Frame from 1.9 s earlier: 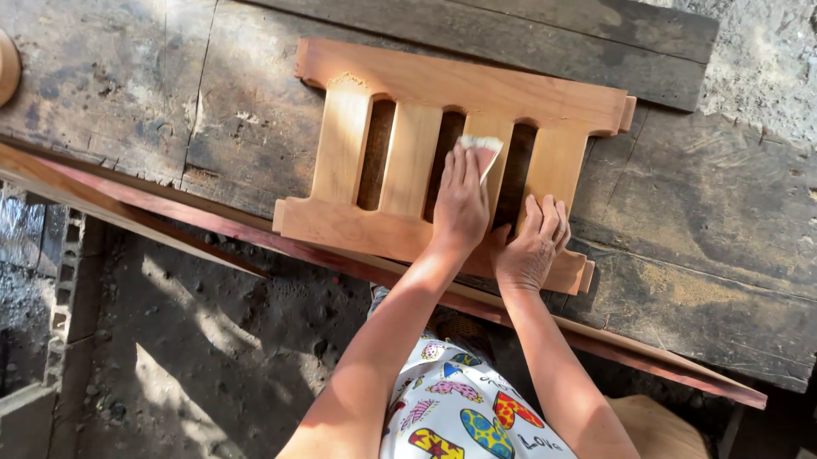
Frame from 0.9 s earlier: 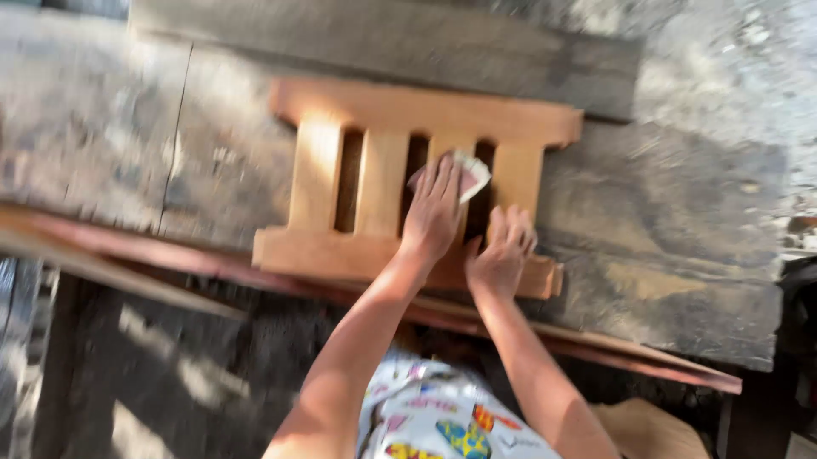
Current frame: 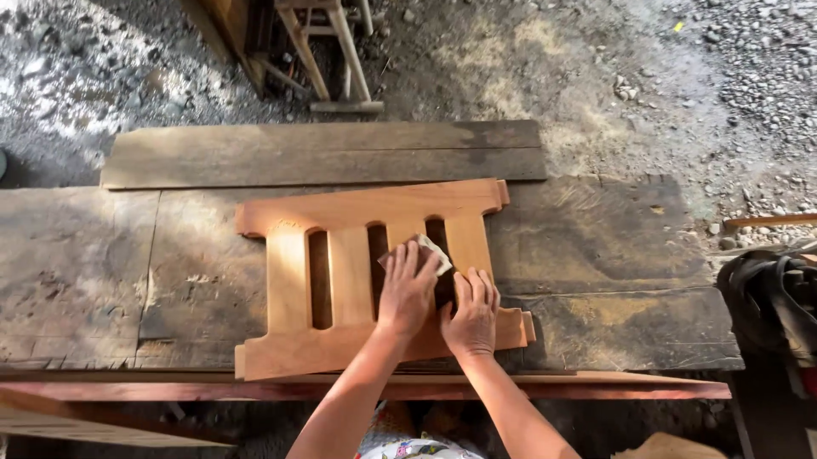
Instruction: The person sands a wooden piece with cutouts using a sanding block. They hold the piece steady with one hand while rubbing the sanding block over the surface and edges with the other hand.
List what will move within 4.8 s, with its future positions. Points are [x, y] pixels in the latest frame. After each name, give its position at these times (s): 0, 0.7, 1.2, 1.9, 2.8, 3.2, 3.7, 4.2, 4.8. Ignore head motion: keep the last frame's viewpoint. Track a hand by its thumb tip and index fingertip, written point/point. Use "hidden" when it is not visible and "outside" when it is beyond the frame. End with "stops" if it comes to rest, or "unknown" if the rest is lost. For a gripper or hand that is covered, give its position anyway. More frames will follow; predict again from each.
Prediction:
folded reddish sandpaper block: [423, 256] [421, 269] [424, 242] [395, 223] [443, 213] [309, 216] [319, 212] [476, 209] [307, 209]
left hand: [436, 277]/[438, 255] [430, 289]/[436, 268] [433, 260]/[435, 242] [398, 234]/[402, 214] [449, 231]/[451, 213] [312, 231]/[316, 214] [326, 226]/[324, 214] [475, 226]/[481, 215] [323, 220]/[313, 205]

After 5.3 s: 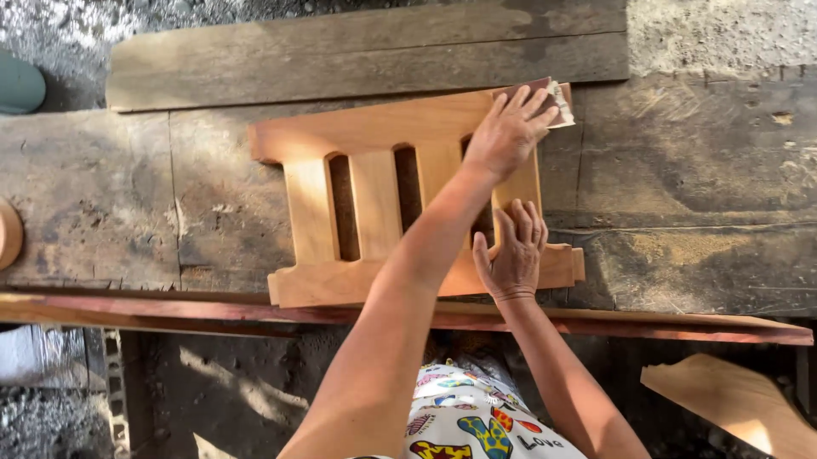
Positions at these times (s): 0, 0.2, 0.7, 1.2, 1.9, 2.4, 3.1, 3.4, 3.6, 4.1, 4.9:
folded reddish sandpaper block: [543, 102] [404, 107] [425, 155] [313, 279] [513, 286] [403, 272] [339, 282] [417, 268] [464, 274] [438, 274] [406, 266]
left hand: [541, 130]/[556, 107] [406, 127]/[411, 118] [429, 174]/[425, 169] [323, 295]/[324, 284] [518, 309]/[525, 290] [407, 283]/[407, 273] [350, 293]/[347, 283] [423, 282]/[420, 275] [486, 292]/[483, 272] [321, 298]/[308, 275] [329, 297]/[305, 269]
right hand: [480, 233]/[497, 210] [481, 237]/[498, 211] [486, 234]/[498, 210] [497, 240]/[504, 220] [582, 278]/[573, 260] [611, 296]/[603, 275] [563, 291]/[554, 271] [527, 299]/[521, 281] [477, 302]/[472, 289] [421, 299]/[428, 267] [372, 277]/[374, 253]

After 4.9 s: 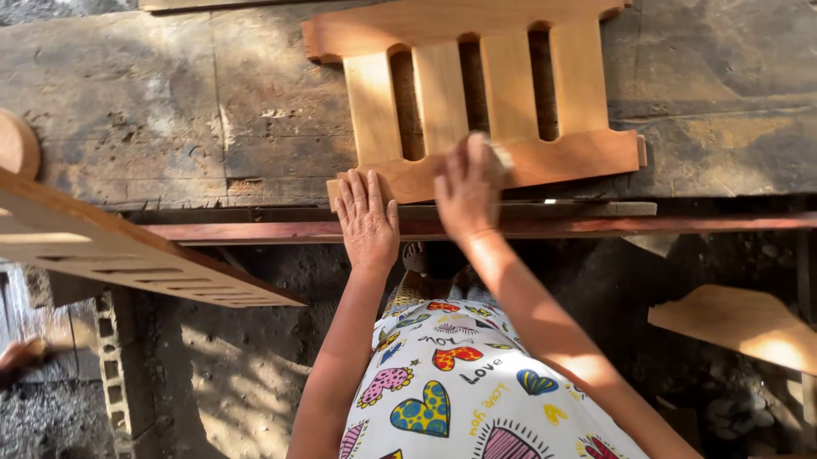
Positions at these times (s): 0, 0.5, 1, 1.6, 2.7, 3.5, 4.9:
folded reddish sandpaper block: [480, 159] [611, 152] [588, 160] [469, 173] [611, 161] [626, 152] [446, 169]
left hand: [394, 204]/[370, 173] [394, 202]/[368, 172] [393, 202]/[369, 172] [387, 204]/[368, 174] [385, 205]/[367, 174] [383, 206]/[368, 176] [367, 224]/[357, 179]
right hand: [442, 177]/[448, 146] [583, 161]/[615, 137] [547, 168]/[562, 141] [430, 198]/[431, 167] [584, 159]/[605, 131] [600, 160]/[621, 133] [417, 172]/[430, 144]

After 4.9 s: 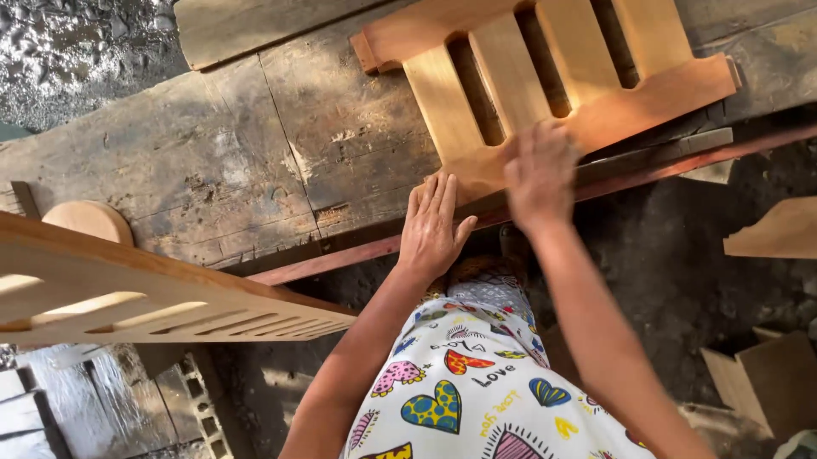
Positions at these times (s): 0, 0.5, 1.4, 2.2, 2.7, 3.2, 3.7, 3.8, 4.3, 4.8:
folded reddish sandpaper block: [545, 143] [525, 150] [543, 159] [598, 141] [634, 130] [638, 128] [464, 193] [528, 172] [475, 181] [686, 109]
left hand: [476, 219]/[453, 177] [474, 222]/[457, 185] [476, 226]/[457, 185] [480, 220]/[453, 181] [483, 217]/[455, 180] [465, 223]/[439, 184] [436, 224]/[413, 185] [433, 220]/[412, 180] [431, 228]/[416, 196] [469, 214]/[448, 180]
right hand: [513, 154]/[523, 121] [491, 162]/[513, 127] [509, 178]/[524, 139] [556, 155]/[573, 117] [590, 140]/[616, 102] [604, 137]/[627, 105] [438, 217]/[437, 187] [490, 191]/[493, 160] [442, 204]/[446, 168] [651, 120]/[680, 92]

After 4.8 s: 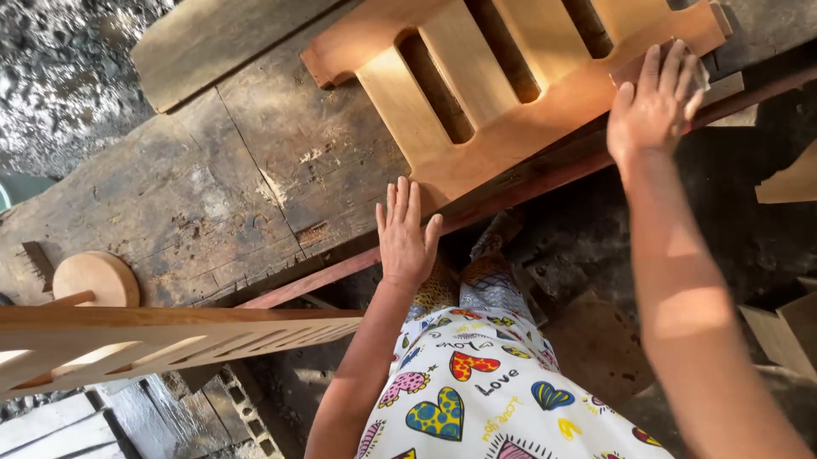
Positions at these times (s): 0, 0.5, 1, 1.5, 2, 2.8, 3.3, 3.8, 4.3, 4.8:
folded reddish sandpaper block: [660, 71] [567, 113] [582, 88] [717, 21] [519, 141] [463, 174] [568, 117] [575, 125] [435, 187] [648, 69]
left hand: [440, 218]/[416, 186] [445, 201]/[421, 167] [448, 200]/[422, 166] [451, 196]/[423, 167] [450, 196]/[422, 165] [445, 202]/[411, 167] [397, 217]/[366, 184] [369, 212]/[346, 179] [396, 221]/[376, 188] [445, 219]/[416, 183]
right hand: [623, 90]/[651, 53] [536, 139]/[532, 98] [568, 121]/[573, 78] [681, 39]/outside [499, 170]/[495, 127] [443, 210]/[433, 174] [524, 136]/[543, 94] [534, 140]/[550, 106] [410, 214]/[413, 177] [614, 81]/[647, 48]

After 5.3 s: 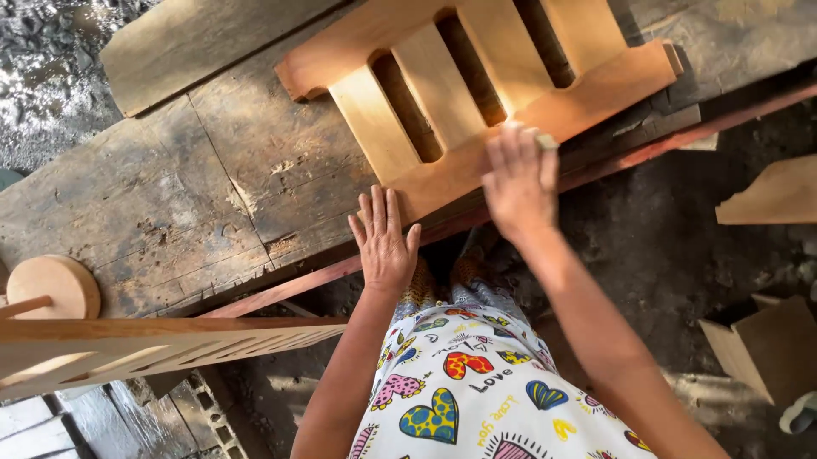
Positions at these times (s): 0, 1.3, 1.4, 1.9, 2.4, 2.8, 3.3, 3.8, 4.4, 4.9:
folded reddish sandpaper block: [526, 144] [589, 41] [591, 47] outside [577, 3] outside outside [604, 42] outside [594, 27]
left hand: [418, 225]/[389, 191] [422, 177]/[382, 153] [424, 177]/[384, 152] [423, 176]/[386, 151] stops
right hand: [485, 171]/[489, 134] [569, 61]/[584, 17] [568, 72]/[586, 28] [550, 18]/outside [553, 24]/outside [547, 3]/outside outside [579, 64]/[606, 12] outside [563, 49]/outside

